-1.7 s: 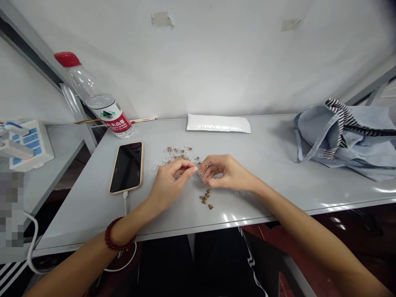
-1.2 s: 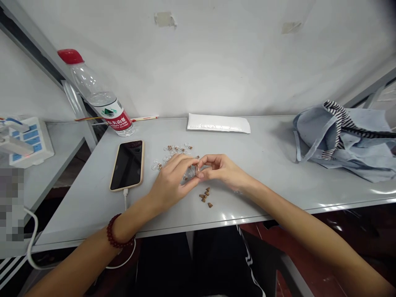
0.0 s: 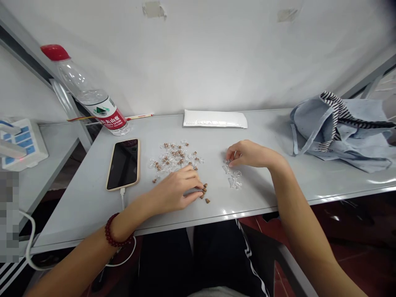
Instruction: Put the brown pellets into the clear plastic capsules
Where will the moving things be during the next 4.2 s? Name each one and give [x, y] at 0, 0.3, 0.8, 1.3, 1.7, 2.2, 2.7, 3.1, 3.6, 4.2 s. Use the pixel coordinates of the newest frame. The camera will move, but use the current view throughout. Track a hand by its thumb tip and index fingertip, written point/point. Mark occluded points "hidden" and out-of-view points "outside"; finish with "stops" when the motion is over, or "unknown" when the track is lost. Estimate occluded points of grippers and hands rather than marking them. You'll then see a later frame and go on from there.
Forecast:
clear plastic capsule: [228, 161] [215, 159] [196, 169] [198, 170] [193, 168] [184, 159] hidden hidden hidden hidden
small brown pellet: [205, 187] [205, 189] [193, 166] [196, 167] [193, 168] [184, 159] hidden hidden hidden hidden
clear plastic capsule: hidden hidden hidden hidden hidden hidden [223, 164] [206, 157] [197, 164] [198, 167]
left hand: [201, 193]/[204, 193] [202, 193]/[204, 195] [191, 167]/[194, 162] [196, 172]/[198, 163] [196, 170]/[196, 166] [185, 161]/[187, 153] [197, 185]/[211, 187] [199, 181]/[204, 184] [196, 170]/[200, 172] [196, 171]/[202, 167]
right hand: [230, 164]/[230, 163] [217, 163]/[216, 160] [200, 178]/[195, 172] [198, 174]/[196, 167] [195, 174]/[196, 167] [227, 163]/[231, 159] [226, 166]/[225, 167] [211, 158]/[206, 159] [197, 160]/[198, 163] [197, 167]/[200, 170]

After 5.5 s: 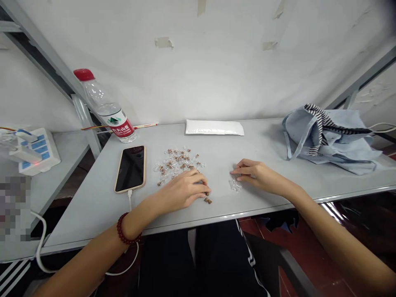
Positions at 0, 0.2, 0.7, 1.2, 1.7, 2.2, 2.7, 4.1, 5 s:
clear plastic capsule: hidden [233, 169] [195, 162] [196, 166] [194, 171] [196, 168] hidden hidden hidden
left hand: [205, 194]/[210, 195] [203, 188]/[206, 190] [191, 165]/[193, 164] [192, 167]/[194, 167] [195, 175]/[192, 175] [194, 169]/[189, 173] [207, 200]/[212, 196] [206, 184]/[203, 183] [198, 173]/[194, 175]
right hand: [238, 177]/[230, 176] [235, 171]/[227, 170] [200, 163]/[190, 163] [203, 163]/[195, 166] [205, 170]/[199, 178] [205, 167]/[197, 170] [216, 163]/[213, 161] [210, 179]/[201, 179] [217, 178]/[213, 165]

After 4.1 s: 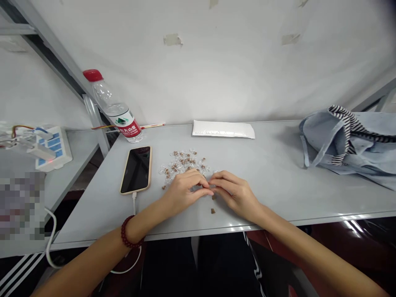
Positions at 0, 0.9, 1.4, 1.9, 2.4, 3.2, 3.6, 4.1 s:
left hand: [213, 192]/[209, 191] [204, 179]/[200, 182] [211, 199]/[218, 197] [208, 188]/[212, 189] [210, 187]/[209, 188] [193, 170]/[195, 173] [175, 153]/[177, 154] [172, 151]/[173, 153]
right hand: [217, 187]/[207, 186] [224, 185]/[221, 171] [232, 184]/[224, 183] [220, 189]/[215, 188] [218, 188]/[208, 188] [215, 209]/[209, 207] [221, 195]/[213, 194] [219, 158]/[212, 158]

